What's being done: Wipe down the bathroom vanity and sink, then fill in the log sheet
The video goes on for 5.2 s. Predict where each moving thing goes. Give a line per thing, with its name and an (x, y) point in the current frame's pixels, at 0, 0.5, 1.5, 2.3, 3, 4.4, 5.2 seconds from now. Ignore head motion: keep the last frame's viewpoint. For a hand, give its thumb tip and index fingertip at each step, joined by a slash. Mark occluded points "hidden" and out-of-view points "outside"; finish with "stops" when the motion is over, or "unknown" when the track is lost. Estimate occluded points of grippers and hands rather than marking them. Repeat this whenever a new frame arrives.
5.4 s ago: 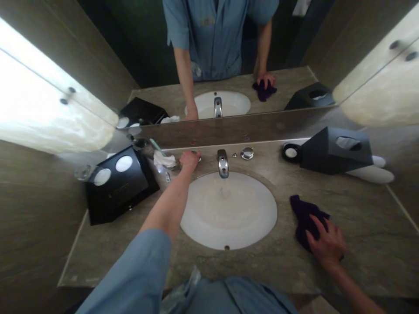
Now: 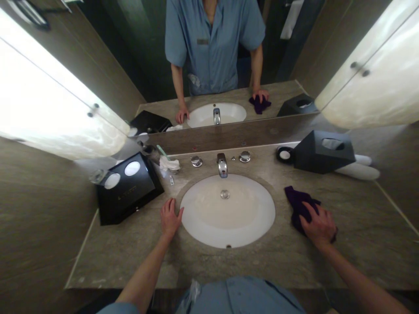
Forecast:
left hand: (182, 207)/(175, 199) (195, 208)/(194, 204) (225, 193)/(223, 193) stops

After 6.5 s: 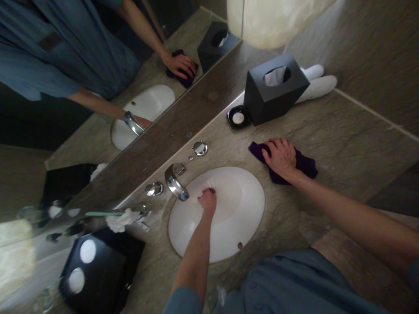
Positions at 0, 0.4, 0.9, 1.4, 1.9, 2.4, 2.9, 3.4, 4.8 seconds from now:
left hand: (210, 194)/(208, 193) (210, 194)/(208, 193) (210, 194)/(208, 193) (211, 194)/(208, 193) (211, 194)/(209, 193) (210, 194)/(209, 192) (212, 194)/(211, 191) (205, 204)/(208, 204) (223, 225)/(230, 225)
right hand: (263, 150)/(265, 145) (263, 150)/(265, 145) (263, 149)/(265, 144) (263, 149)/(265, 145) (263, 148)/(265, 143) (216, 190)/(213, 189) (216, 192)/(221, 193) (221, 193)/(220, 196) (243, 204)/(236, 200)

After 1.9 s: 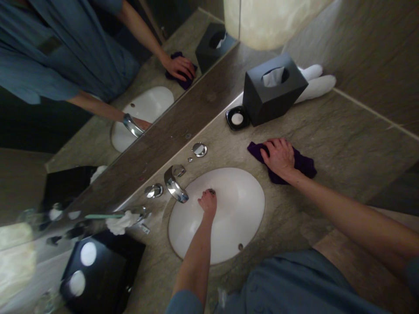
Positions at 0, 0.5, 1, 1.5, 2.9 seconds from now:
left hand: (211, 195)/(209, 194) (211, 196)/(210, 194) (212, 196)/(211, 192) (205, 206)/(208, 206) (223, 227)/(231, 227)
right hand: (262, 149)/(264, 144) (216, 192)/(213, 190) (217, 194)/(221, 194) (220, 195)/(220, 197) (243, 206)/(236, 201)

